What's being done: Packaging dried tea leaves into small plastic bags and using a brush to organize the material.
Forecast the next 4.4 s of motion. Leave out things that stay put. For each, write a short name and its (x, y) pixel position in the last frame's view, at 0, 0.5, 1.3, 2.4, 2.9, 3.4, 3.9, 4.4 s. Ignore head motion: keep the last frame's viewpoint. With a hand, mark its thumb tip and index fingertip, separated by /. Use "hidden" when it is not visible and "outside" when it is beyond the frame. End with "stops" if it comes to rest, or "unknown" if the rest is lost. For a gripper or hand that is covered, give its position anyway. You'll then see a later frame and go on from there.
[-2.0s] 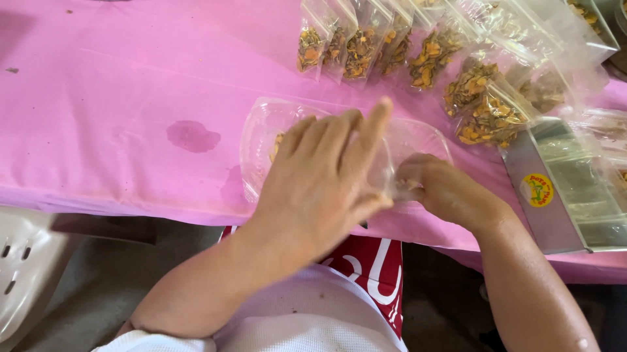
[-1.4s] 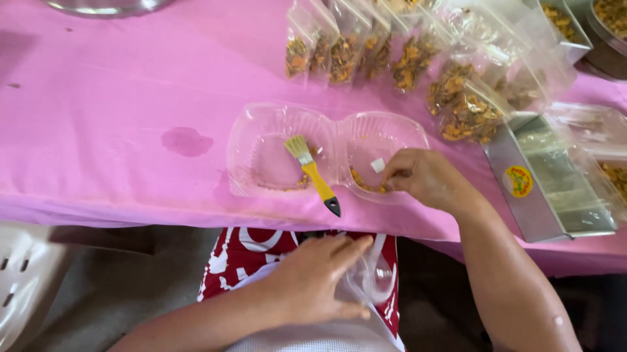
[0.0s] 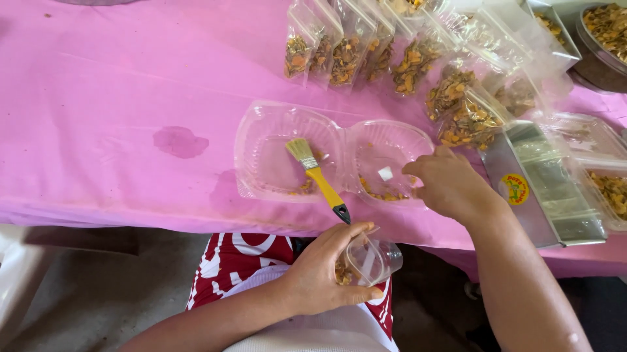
right hand: (418, 192)/(405, 174) (437, 193)/(421, 190) (375, 187)/(366, 182) (386, 246)/(374, 254) (385, 181)/(376, 178) (375, 173)/(372, 176) (422, 181)/(422, 178) (420, 180)/(422, 189)

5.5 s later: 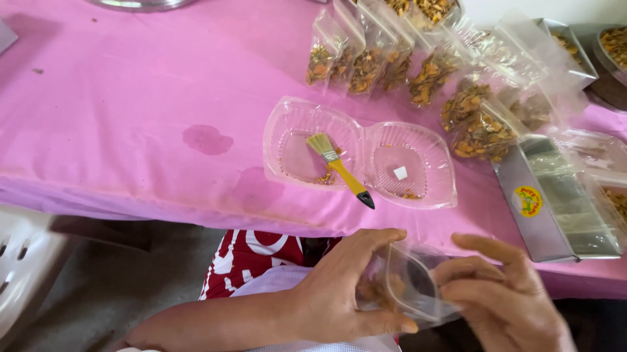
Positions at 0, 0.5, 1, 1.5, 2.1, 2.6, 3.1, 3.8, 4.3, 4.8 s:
small zip bag of dried tea leaves: (402, 286) (414, 277) (382, 265) (395, 276) (380, 272) (382, 280) (374, 274) (364, 284) (351, 287) (348, 276)
left hand: (409, 330)/(401, 233) (398, 258)/(411, 243) (382, 231)/(384, 227) (382, 251)/(389, 224) (385, 249)/(387, 246) (384, 263)/(388, 257) (365, 258)/(383, 253) (345, 263)/(352, 261) (324, 278)/(334, 280) (332, 256)/(344, 257)
right hand: (453, 295)/(458, 242) (474, 242)/(452, 244) (415, 325)/(422, 258) (446, 252)/(459, 249) (400, 258)/(402, 248) (389, 270)/(389, 269) (405, 275)/(394, 265) (397, 279)/(385, 274) (381, 287)/(365, 273) (390, 268)/(370, 258)

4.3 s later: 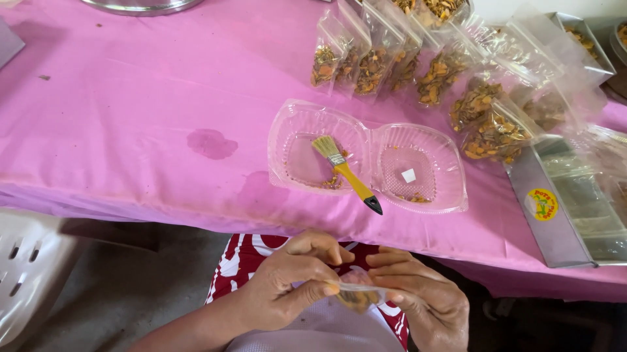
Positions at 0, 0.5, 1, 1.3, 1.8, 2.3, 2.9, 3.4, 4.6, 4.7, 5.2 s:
small zip bag of dried tea leaves: (359, 295) (355, 284) (382, 259) (381, 254) (388, 269) (455, 288) (459, 275) (451, 262) (433, 87) stops
left hand: (330, 286)/(341, 288) (339, 264)/(350, 264) (370, 295)/(379, 247) (368, 282)/(377, 241) (361, 292)/(378, 275) (374, 279)/(395, 271) (370, 283)/(379, 247) (368, 277)/(387, 242) (333, 250)/(335, 241) (355, 253)/(361, 234) (370, 248)/(391, 212)
right hand: (389, 295)/(372, 280) (399, 276)/(378, 264) (419, 256)/(403, 241) (406, 258)/(398, 245) (414, 275)/(411, 270) (452, 256)/(457, 268) (471, 273)/(471, 264) (443, 287)/(450, 267) (447, 109)/(441, 105) (452, 110)/(451, 105) (386, 208)/(371, 172)

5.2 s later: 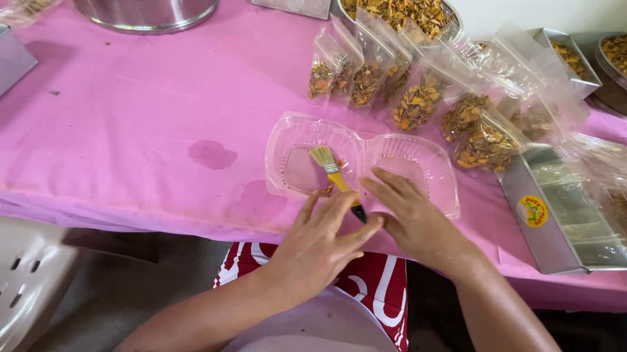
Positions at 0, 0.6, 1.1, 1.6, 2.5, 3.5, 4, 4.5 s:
rounded clear clamshell container: (362, 167) (362, 167) (372, 179) (383, 189) (352, 164) (158, 87) stops
yellow-handled brush: (337, 180) (337, 178) (373, 180) (429, 181) (420, 182) (412, 187) (347, 199) (326, 202)
left hand: (363, 255)/(382, 218) (296, 206)/(310, 179) (311, 233)/(329, 227) (316, 233)/(329, 234) (284, 213)/(312, 200) (94, 139)/(114, 119) (349, 207)/(362, 199) (330, 208)/(340, 190)
right hand: (379, 216)/(363, 181) (366, 216)/(345, 197) (411, 215)/(392, 195) (498, 226)/(454, 203) (461, 210)/(433, 189) (447, 216)/(426, 198) (375, 239)/(365, 219) (478, 211)/(484, 180)

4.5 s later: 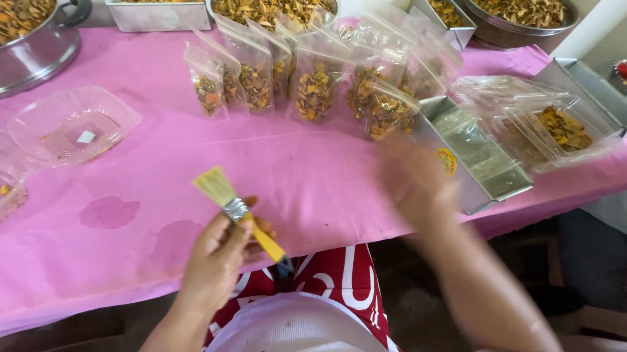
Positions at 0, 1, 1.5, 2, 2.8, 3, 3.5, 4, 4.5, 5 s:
yellow-handled brush: (247, 221) (171, 229) (166, 233) (102, 260) (132, 270) (217, 242) (357, 179) (360, 178) (366, 131) (339, 119)
rectangular clear clamshell container of tea leaves: (519, 115) (521, 111) (550, 64) (456, 127) (266, 190) (267, 181) stops
left hand: (249, 227)/(258, 204) (178, 234)/(182, 207) (172, 239)/(176, 210) (109, 271)/(112, 233) (137, 278)/(151, 291) (225, 247)/(242, 250) (263, 184)/(279, 181) (305, 170)/(303, 186) (276, 149)/(298, 136) (267, 139)/(272, 99)
right hand: (396, 180)/(391, 149) (512, 110)/(512, 104) (557, 105)/(541, 95) (506, 196)/(502, 215) (242, 259)/(233, 241) (243, 255)/(212, 255) (327, 188)/(329, 174) (341, 182)/(342, 169) (342, 136)/(344, 122) (310, 129)/(311, 114)

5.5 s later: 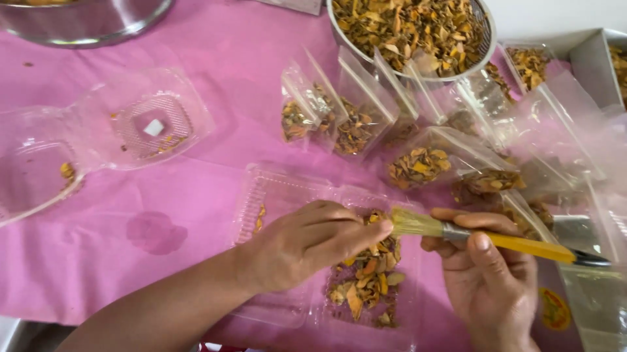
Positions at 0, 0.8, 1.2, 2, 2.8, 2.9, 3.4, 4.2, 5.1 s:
yellow-handled brush: (485, 239) (438, 270) (427, 262) (466, 266) (394, 312) (434, 294) (429, 239) (411, 229) (445, 227)
left hand: (362, 237)/(379, 222) (348, 233)/(386, 254) (269, 216)/(281, 220) (355, 235)/(367, 229) (333, 229)/(342, 223) (326, 224)/(331, 224) (316, 236)/(324, 228) (345, 236)/(345, 242) (359, 233)/(367, 222)
right hand: (476, 240)/(460, 222) (411, 263)/(406, 245) (401, 258)/(399, 243) (441, 269)/(433, 244) (384, 293)/(382, 277) (408, 268)/(411, 255) (397, 238)/(389, 234) (393, 219)/(392, 218) (426, 225)/(416, 216)

